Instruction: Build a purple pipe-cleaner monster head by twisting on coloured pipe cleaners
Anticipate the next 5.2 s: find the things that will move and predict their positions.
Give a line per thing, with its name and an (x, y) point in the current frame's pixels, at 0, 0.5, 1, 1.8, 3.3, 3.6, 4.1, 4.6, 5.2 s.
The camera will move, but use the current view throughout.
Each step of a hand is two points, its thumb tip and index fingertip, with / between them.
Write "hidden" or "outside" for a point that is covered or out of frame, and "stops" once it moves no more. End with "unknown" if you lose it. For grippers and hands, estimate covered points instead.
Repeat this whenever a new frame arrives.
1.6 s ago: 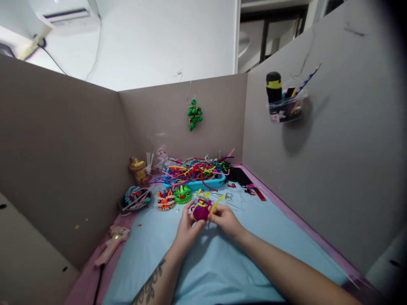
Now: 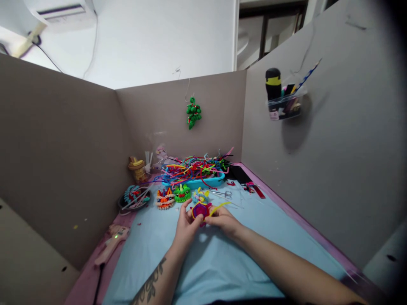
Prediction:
purple and yellow pipe-cleaner head frame: (200, 212) (201, 211) (202, 213) (201, 204) (200, 206) stops
right hand: (205, 220)/(209, 222) (208, 211)/(208, 211) (210, 209)/(207, 206) (208, 211)/(209, 215) (206, 215)/(205, 215) (205, 217)/(207, 220) (210, 218)/(207, 220) (205, 219)/(207, 219) (206, 218)/(209, 219)

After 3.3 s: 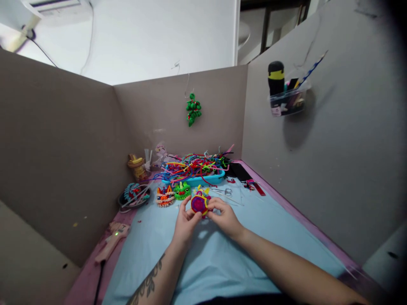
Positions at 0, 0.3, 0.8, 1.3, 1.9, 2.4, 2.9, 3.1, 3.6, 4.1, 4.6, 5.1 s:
right hand: (206, 213)/(205, 213) (206, 214)/(208, 217) (210, 216)/(207, 217) (205, 216)/(207, 216) (206, 215)/(210, 216) (207, 211)/(206, 216) (213, 203)/(212, 201) (213, 201)/(213, 208) (210, 204)/(211, 210) (210, 205)/(210, 212) (209, 204)/(215, 204) (209, 205)/(209, 207)

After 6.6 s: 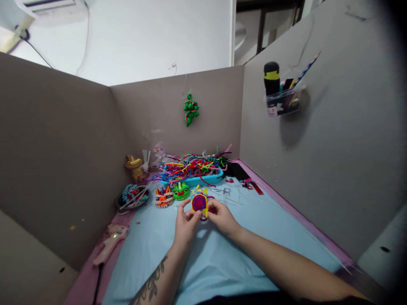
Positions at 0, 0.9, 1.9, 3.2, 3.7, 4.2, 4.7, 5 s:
purple and yellow pipe-cleaner head frame: (200, 203) (201, 204) (203, 209) (205, 211) (201, 205) (205, 207) (210, 213) (210, 213)
left hand: (201, 211)/(190, 201) (201, 211)/(192, 201) (199, 215)/(190, 200) (198, 218)/(194, 207) (196, 212)/(191, 208) (192, 209)/(194, 207) (197, 212)/(202, 210) (198, 212)/(203, 211)
right hand: (204, 213)/(208, 213) (206, 207)/(210, 212) (216, 201)/(217, 191) (225, 211)/(218, 211) (219, 211)/(215, 191) (209, 206)/(208, 204) (209, 209)/(211, 212) (209, 210)/(211, 213)

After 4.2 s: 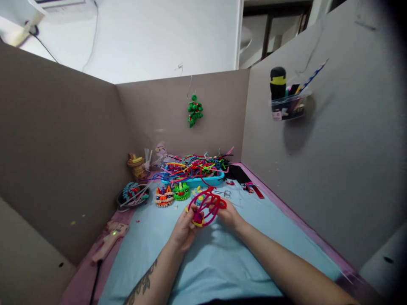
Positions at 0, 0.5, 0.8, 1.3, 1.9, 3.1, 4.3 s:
purple and yellow pipe-cleaner head frame: (205, 208) (210, 214) (210, 215) (209, 213) (205, 207) (204, 202) (199, 199)
left hand: (193, 209)/(194, 208) (197, 212)/(202, 211) (199, 213)/(203, 212) (199, 210)/(202, 211) (193, 207)/(195, 206) (205, 217)/(198, 198) (199, 212)/(197, 201)
right hand: (210, 207)/(208, 205) (210, 211)/(212, 214) (209, 211)/(211, 214) (212, 207)/(213, 209) (215, 198)/(217, 196) (204, 213)/(202, 212) (206, 207)/(207, 209)

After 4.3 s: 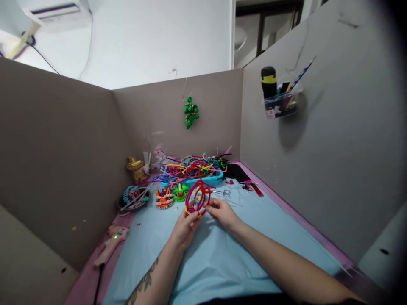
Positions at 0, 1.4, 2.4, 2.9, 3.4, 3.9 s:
purple and yellow pipe-cleaner head frame: (198, 200) (201, 205) (203, 208) (202, 206) (203, 209) (203, 212)
left hand: (198, 212)/(196, 202) (203, 217)/(202, 208) (206, 221)/(202, 206) (200, 216)/(198, 204) (204, 220)/(203, 208) (200, 216)/(200, 219)
right hand: (205, 207)/(206, 209) (208, 202)/(209, 200) (206, 216)/(206, 217) (213, 205)/(211, 208) (207, 209)/(206, 211) (207, 213)/(207, 216)

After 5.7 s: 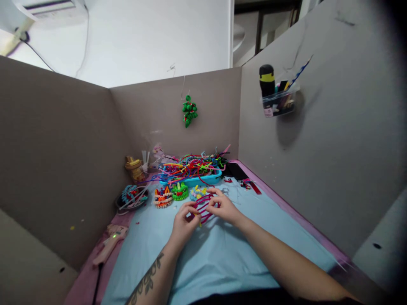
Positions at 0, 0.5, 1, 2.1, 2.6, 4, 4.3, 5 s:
purple and yellow pipe-cleaner head frame: (202, 209) (203, 208) (204, 208) (200, 203) (196, 212) (204, 195) (202, 195) (207, 196)
orange pipe-cleaner monster head: (163, 198) (163, 198) (163, 198) (163, 198) (163, 198) (163, 195) (161, 196) (190, 192)
left hand: (198, 215)/(198, 215) (196, 214)/(196, 214) (196, 216)/(197, 207) (184, 202)/(184, 197) (184, 202)/(186, 203) (171, 196)/(151, 190) (169, 194)/(148, 189) (195, 200)/(176, 181)
right hand: (207, 208)/(210, 210) (210, 201)/(212, 205) (211, 198)/(210, 196) (211, 203)/(211, 204) (205, 212)/(208, 216) (207, 202)/(209, 206) (206, 203)/(207, 207) (208, 197)/(209, 200)

